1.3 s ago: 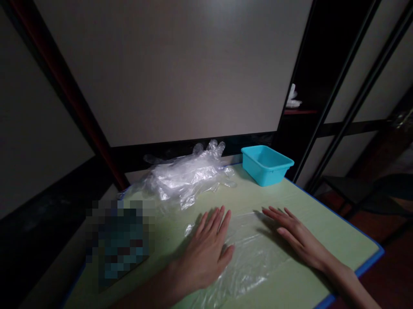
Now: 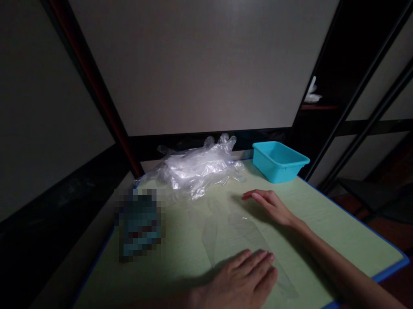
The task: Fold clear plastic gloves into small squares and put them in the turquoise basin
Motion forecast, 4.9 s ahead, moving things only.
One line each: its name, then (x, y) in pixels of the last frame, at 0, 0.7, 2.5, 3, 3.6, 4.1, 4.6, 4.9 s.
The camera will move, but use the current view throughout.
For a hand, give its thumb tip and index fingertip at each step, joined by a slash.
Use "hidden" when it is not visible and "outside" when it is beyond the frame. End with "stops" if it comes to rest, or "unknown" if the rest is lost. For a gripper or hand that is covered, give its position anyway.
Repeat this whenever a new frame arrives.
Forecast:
clear plastic glove: (243, 242) (249, 243) (247, 235) (248, 234) (256, 254) (256, 264) stops
left hand: (270, 300)/(278, 273) (267, 308)/(290, 292) unknown
right hand: (254, 195)/(244, 200) (251, 208)/(238, 203) (227, 210)/(215, 201) (237, 199)/(226, 188) (264, 178)/(241, 177) (272, 210)/(246, 195) (274, 219)/(247, 195) (269, 232)/(247, 202)

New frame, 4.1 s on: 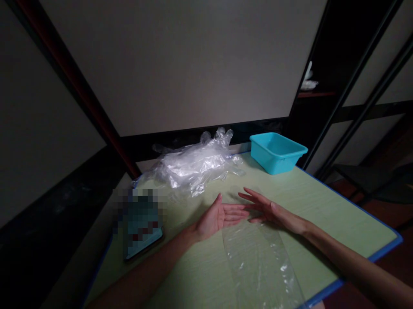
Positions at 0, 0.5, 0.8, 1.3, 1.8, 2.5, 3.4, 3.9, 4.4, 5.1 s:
clear plastic glove: (258, 255) (258, 253) (259, 254) (257, 256) (257, 254) (258, 250) (257, 253) (255, 256) (256, 252) (253, 220)
left hand: (221, 192)/(247, 209) (221, 191)/(248, 209) (223, 193)/(247, 209) (219, 190)/(247, 206) (222, 190)/(251, 210) (214, 187)/(244, 203) (222, 191)/(247, 209) (222, 192)/(248, 213) (224, 193)/(249, 213) (223, 204)/(249, 218)
right hand: (272, 203)/(246, 189) (274, 211)/(247, 189) (270, 224)/(246, 196) (276, 198)/(253, 183) (271, 215)/(247, 191) (274, 214)/(250, 189) outside/(298, 286) outside/(289, 297) outside/(283, 297) (274, 204)/(269, 213)

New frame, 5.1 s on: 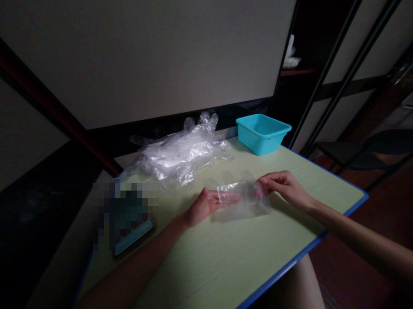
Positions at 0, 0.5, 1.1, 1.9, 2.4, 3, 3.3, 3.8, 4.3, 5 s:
clear plastic glove: (241, 199) (241, 192) (238, 191) stops
left hand: (210, 188)/(238, 198) (226, 191)/(236, 191) (221, 184)/(234, 184) (221, 182)/(232, 184) (220, 187)/(213, 173) (215, 195)/(216, 175) (213, 193)/(215, 176) (216, 192)/(218, 180) (213, 190)/(216, 180) (213, 190)/(216, 182)
right hand: (260, 181)/(256, 191) (255, 184)/(249, 180) (254, 191)/(248, 170) (253, 184)/(251, 164) (252, 184)/(254, 164) (255, 186)/(251, 169) (256, 186)/(251, 174) (240, 170)/(239, 160) (245, 172)/(239, 159) (246, 171)/(240, 158)

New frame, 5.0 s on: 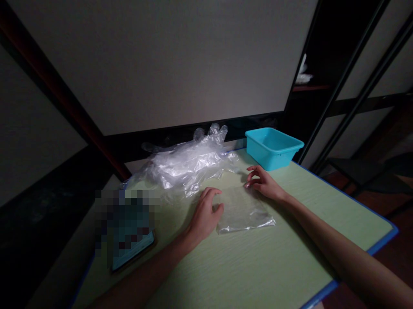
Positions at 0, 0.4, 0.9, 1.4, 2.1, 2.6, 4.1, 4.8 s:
left hand: (219, 204)/(223, 196) (218, 205)/(223, 197) (229, 213)/(237, 203) (235, 232)/(242, 206) (215, 222)/(214, 208) (220, 227)/(215, 206) (219, 221)/(223, 213) (264, 231)/(273, 215)
right hand: (254, 187)/(249, 173) (256, 182)/(252, 170) (252, 213)/(237, 206) (266, 265)/(249, 223) (275, 213)/(270, 201) (271, 213)/(268, 200) (285, 213)/(277, 204) (290, 207)/(280, 202)

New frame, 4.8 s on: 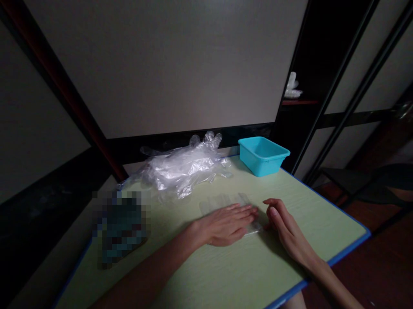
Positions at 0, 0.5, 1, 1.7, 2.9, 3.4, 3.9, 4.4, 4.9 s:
left hand: (248, 231)/(257, 217) (249, 236)/(264, 225) (249, 239)/(262, 227) (257, 263)/(270, 227) (227, 244)/(229, 214) (210, 230)/(217, 226) (218, 229)/(223, 225) (221, 231)/(224, 227) (214, 233)/(222, 231)
right hand: (271, 208)/(263, 205) (276, 210)/(261, 203) (278, 208)/(266, 201) (282, 204)/(274, 198) (264, 244)/(252, 226) (264, 247)/(253, 242) (260, 243)/(254, 243) (257, 231)/(252, 230) (260, 216)/(255, 218)

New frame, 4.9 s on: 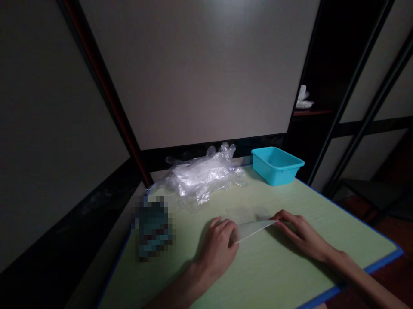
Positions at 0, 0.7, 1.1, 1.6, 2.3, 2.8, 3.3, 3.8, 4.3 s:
clear plastic glove: (250, 225) (255, 244) (252, 238) (249, 235) (247, 241) (252, 237) (253, 237) (250, 236) (249, 233)
left hand: (234, 238)/(241, 236) (232, 220)/(229, 223) (230, 219)/(230, 222) (228, 233)/(220, 205) (216, 211)/(212, 202) (221, 215)/(220, 204) (268, 251)/(252, 211) (246, 251)/(235, 212) (231, 218)/(229, 204)
right hand: (278, 222)/(273, 225) (268, 218)/(273, 222) (264, 220)/(269, 221) (270, 226)/(272, 226) (274, 264)/(247, 212) (261, 242)/(252, 203) (255, 246)/(247, 212) unknown

